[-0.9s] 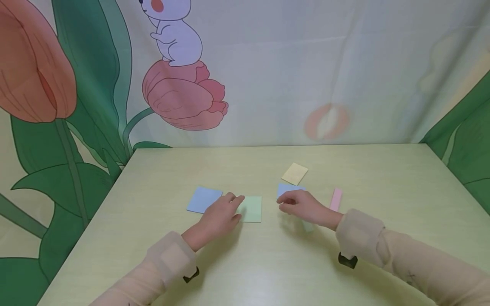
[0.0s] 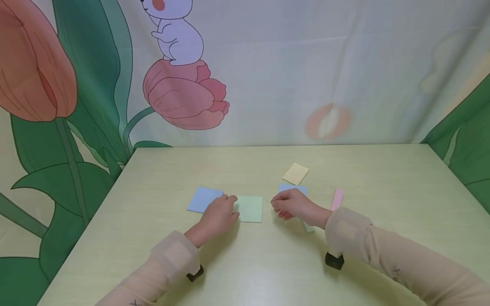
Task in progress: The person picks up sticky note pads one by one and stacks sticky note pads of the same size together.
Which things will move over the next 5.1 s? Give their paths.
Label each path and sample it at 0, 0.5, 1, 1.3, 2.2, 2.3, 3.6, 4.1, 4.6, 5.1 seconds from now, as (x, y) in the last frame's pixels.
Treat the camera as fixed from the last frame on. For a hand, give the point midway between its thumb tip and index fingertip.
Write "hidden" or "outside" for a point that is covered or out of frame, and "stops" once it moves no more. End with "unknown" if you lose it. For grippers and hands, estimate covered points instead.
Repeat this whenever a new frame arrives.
green square sticky note pad: (248, 209) (248, 209) (248, 209) (248, 209) (248, 208) (248, 209) (250, 218) stops
left hand: (233, 201) (230, 204) (228, 206) (228, 206) (228, 204) (229, 204) (230, 211) (230, 211) (237, 209) (252, 209)
right hand: (264, 198) (260, 198) (256, 198) (256, 198) (254, 200) (254, 200) (257, 210) (257, 210) (263, 208) (269, 205)

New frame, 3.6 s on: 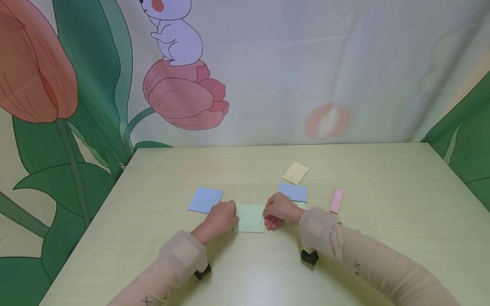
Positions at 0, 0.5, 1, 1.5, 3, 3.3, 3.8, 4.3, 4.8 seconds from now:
left hand: (230, 210) (230, 211) (238, 208) (252, 209) (281, 209) (284, 210) (287, 213) (285, 217) (283, 217)
right hand: (257, 209) (257, 210) (263, 207) (269, 205) (293, 201) (294, 202) (295, 203) (293, 205) (290, 207)

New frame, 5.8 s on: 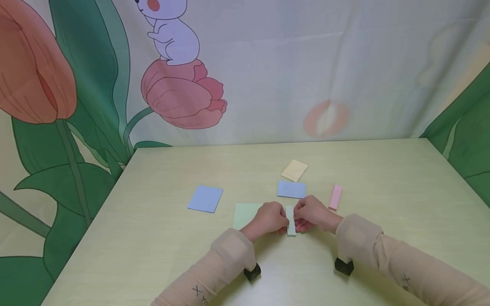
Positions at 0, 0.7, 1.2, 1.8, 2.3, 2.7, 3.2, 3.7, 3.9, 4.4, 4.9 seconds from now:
left hand: (275, 216) (275, 213) (278, 204) (282, 202) (288, 205) (295, 202) (302, 197) (308, 195) stops
right hand: (283, 208) (284, 208) (295, 203) (305, 197) (312, 191) (317, 188) (323, 181) (323, 183) (322, 184) stops

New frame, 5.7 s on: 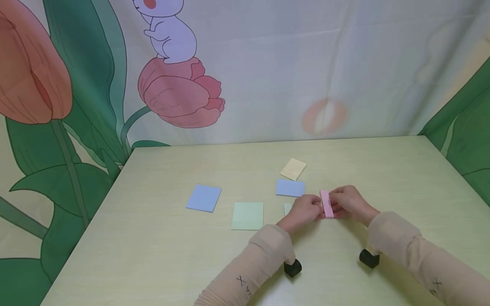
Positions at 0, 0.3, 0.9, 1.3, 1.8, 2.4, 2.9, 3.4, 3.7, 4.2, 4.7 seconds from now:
narrow pink sticky note pad: (327, 204) (327, 207) (326, 212) (323, 216) (321, 220) stops
left hand: (308, 200) (310, 202) (310, 209) (306, 211) (304, 214) (302, 215) (302, 216) (301, 216) (297, 211) (285, 197) (275, 197)
right hand: (315, 192) (314, 194) (311, 198) (309, 202) (306, 205) (306, 208) (307, 209) (308, 216) (308, 221) (308, 224) (306, 225)

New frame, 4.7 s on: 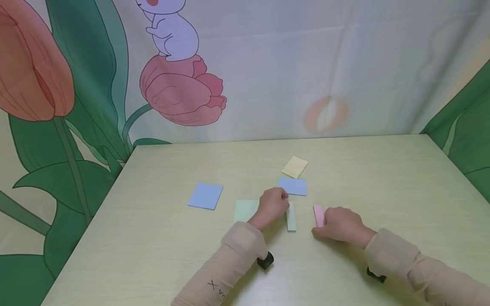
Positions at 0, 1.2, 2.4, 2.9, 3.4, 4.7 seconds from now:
narrow pink sticky note pad: (320, 220) (317, 218) (298, 214) (293, 215) stops
right hand: (308, 223) (306, 221) (289, 218) (285, 219) (283, 220) (285, 204)

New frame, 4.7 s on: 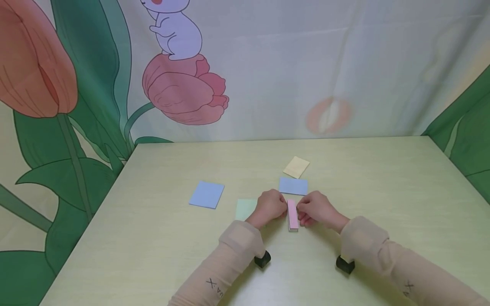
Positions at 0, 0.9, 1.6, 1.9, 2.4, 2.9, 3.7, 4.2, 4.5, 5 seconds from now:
left hand: (273, 203) (273, 209) (273, 214) (273, 216) (274, 220) stops
right hand: (286, 204) (287, 210) (288, 215) (288, 216) (287, 218) (288, 205) (280, 191) stops

